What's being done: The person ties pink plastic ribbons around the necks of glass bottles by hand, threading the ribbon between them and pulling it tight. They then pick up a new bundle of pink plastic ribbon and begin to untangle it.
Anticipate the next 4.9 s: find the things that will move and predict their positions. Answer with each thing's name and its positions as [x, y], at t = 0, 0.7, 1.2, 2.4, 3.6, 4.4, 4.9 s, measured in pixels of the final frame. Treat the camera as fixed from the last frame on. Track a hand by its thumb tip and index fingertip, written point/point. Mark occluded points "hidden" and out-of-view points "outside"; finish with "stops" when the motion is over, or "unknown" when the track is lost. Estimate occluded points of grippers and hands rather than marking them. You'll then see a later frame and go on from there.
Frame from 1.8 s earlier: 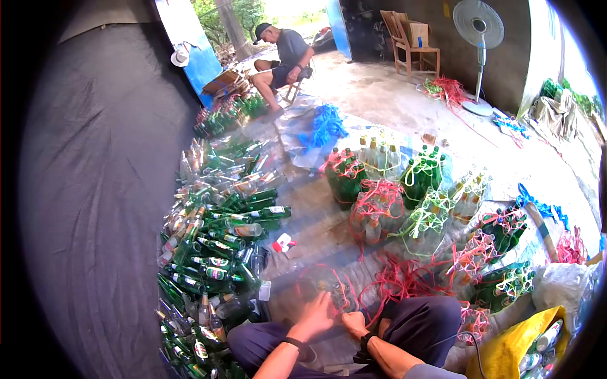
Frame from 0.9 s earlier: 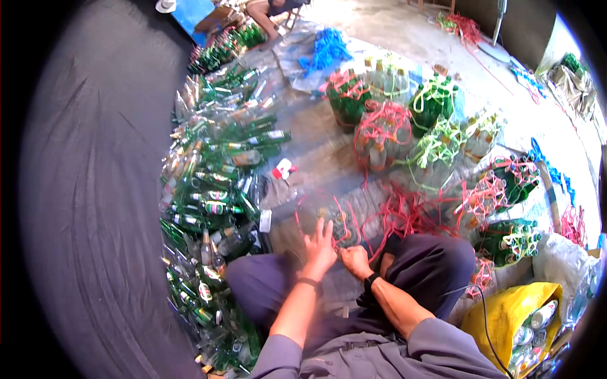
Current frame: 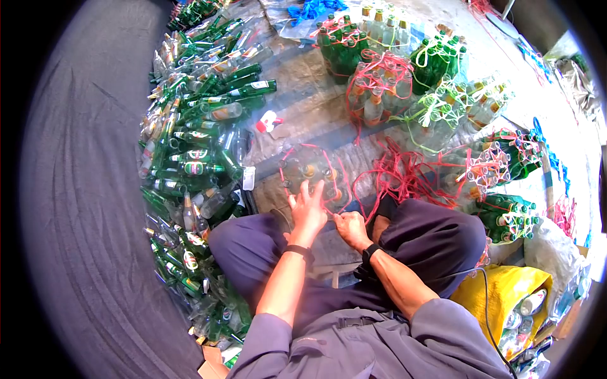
pink plastic ribbon: [333, 214] [329, 200] [335, 180] [332, 183] [321, 190] [323, 185] [340, 179]
left hand: [319, 206]/[321, 180] [318, 209]/[320, 180] [318, 209]/[318, 181] [321, 190]/[319, 166] [305, 192]/[304, 184] [304, 184]/[306, 181] [334, 193]/[334, 177]
right hand: [335, 213]/[340, 221] [334, 203]/[340, 202] [338, 173]/[342, 179] [338, 182]/[343, 182] [332, 180]/[336, 183] [335, 177]/[339, 184] [343, 189]/[344, 187]

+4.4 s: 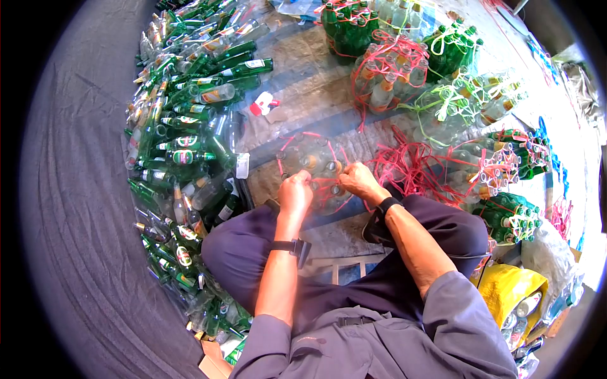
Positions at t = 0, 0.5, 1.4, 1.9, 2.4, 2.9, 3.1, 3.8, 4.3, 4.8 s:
pink plastic ribbon: [328, 180] [347, 174] [350, 173] [341, 181] [330, 173] [325, 162] [327, 161] [338, 155] stops
left hand: [306, 179]/[309, 175] [341, 192]/[343, 175] [337, 191]/[337, 175] [323, 207]/[313, 179] [305, 208]/[283, 184] [306, 205]/[283, 183] [306, 205]/[284, 183] [299, 189]/[288, 173] [290, 141]/[295, 137] [315, 161]/[321, 163]
right hand: [341, 172]/[345, 179] [348, 183]/[349, 181] [351, 161]/[358, 166] [345, 174]/[348, 170] [337, 166]/[340, 166] [324, 153]/[326, 152] [323, 153]/[329, 149] [336, 150]/[341, 149] [337, 154]/[345, 153] [335, 154]/[346, 154]

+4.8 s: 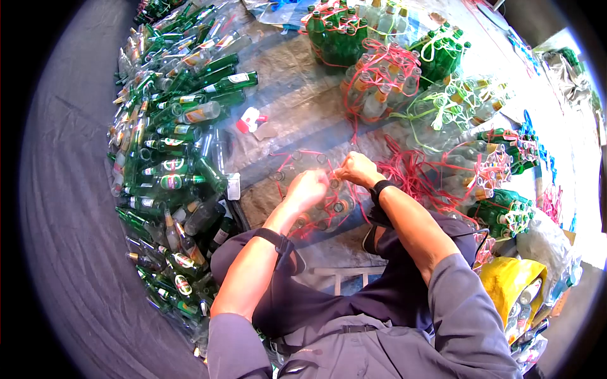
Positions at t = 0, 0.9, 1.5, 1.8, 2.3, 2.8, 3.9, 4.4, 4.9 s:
pink plastic ribbon: [335, 173] [336, 171] [321, 180] [320, 179] [321, 178] [327, 176] [341, 170] [338, 166] [304, 157]
left hand: [316, 182]/[322, 183] [328, 182]/[330, 177] [304, 188]/[300, 182] [296, 182]/[293, 179] [295, 175]/[294, 174] [294, 180]/[298, 175] [321, 194]/[327, 170] [321, 199]/[322, 173] [320, 195]/[315, 180]
right hand: [334, 172]/[344, 171] [333, 170]/[341, 167] [334, 175]/[335, 173] [336, 175]/[338, 174] [341, 175]/[340, 173] [342, 172]/[347, 173] [346, 162]/[356, 164] [345, 157]/[352, 157] [311, 156]/[316, 155]

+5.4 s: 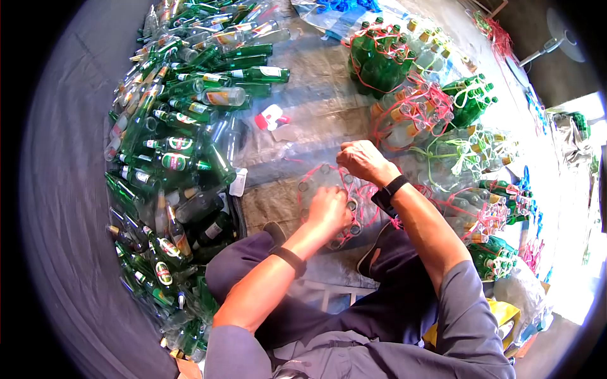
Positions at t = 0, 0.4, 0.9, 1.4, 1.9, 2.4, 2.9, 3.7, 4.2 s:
pink plastic ribbon: [340, 171] [339, 168] [338, 174] [336, 173] [344, 177] [339, 187] [334, 186] [334, 182] [335, 181]
left hand: [355, 202]/[343, 195] [349, 199]/[342, 191] [349, 193]/[341, 189] [347, 191]/[341, 187] [342, 191]/[338, 189] [338, 209]/[335, 206] [327, 203]/[326, 200] [332, 209]/[329, 197] [342, 222]/[339, 215]
right hand: [345, 161]/[347, 163] [340, 165]/[342, 163] [340, 174]/[349, 169] [337, 172]/[346, 167] [351, 170]/[366, 172] [348, 167]/[352, 168] [345, 166]/[346, 165] [345, 156]/[341, 157] [342, 156]/[339, 156]

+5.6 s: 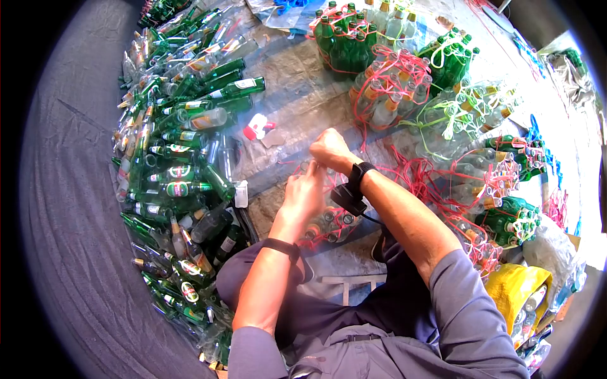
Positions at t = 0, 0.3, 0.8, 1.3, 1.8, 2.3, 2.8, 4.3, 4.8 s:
pink plastic ribbon: [316, 163] [320, 162] [316, 165] [312, 184] [319, 184] [328, 185] [343, 210] [336, 237] [346, 239]
left hand: [317, 190]/[321, 159] [320, 187]/[321, 162] [322, 182]/[320, 162] [302, 216]/[286, 201] [309, 230]/[303, 224] [314, 233]/[309, 227] [290, 197]/[282, 189] [292, 201]/[277, 177] [316, 228]/[305, 199]
right hand: [315, 146]/[318, 148] [314, 146]/[317, 148] [311, 147]/[315, 151] [314, 167]/[323, 170] [322, 179]/[331, 176] [333, 182]/[340, 179] [349, 217]/[356, 217] [344, 258]/[349, 257] [355, 252]/[358, 249]

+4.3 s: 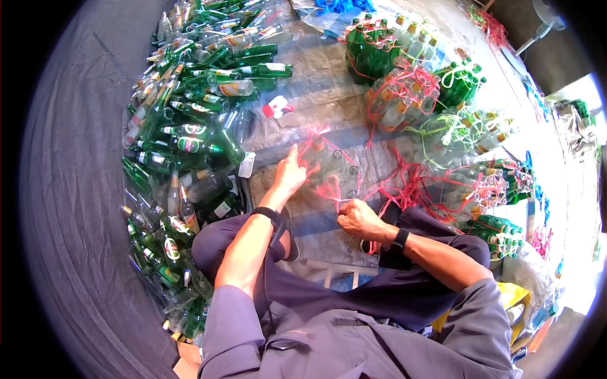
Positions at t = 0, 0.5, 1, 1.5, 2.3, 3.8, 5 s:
pink plastic ribbon: [339, 202] [344, 211] [351, 209] [352, 211] [351, 212] [381, 218] [408, 206]
left hand: [304, 165]/[293, 144] [322, 190]/[319, 160] [340, 206]/[333, 173] [338, 201]/[333, 173] [337, 195]/[336, 181] [351, 215]/[354, 212] [356, 210]/[357, 211]
right hand: [342, 223]/[346, 224] [351, 225]/[354, 223] [361, 215]/[359, 216] [362, 219]/[361, 221] [365, 225]/[367, 227] [414, 222]/[411, 217] [479, 191]/[482, 186]

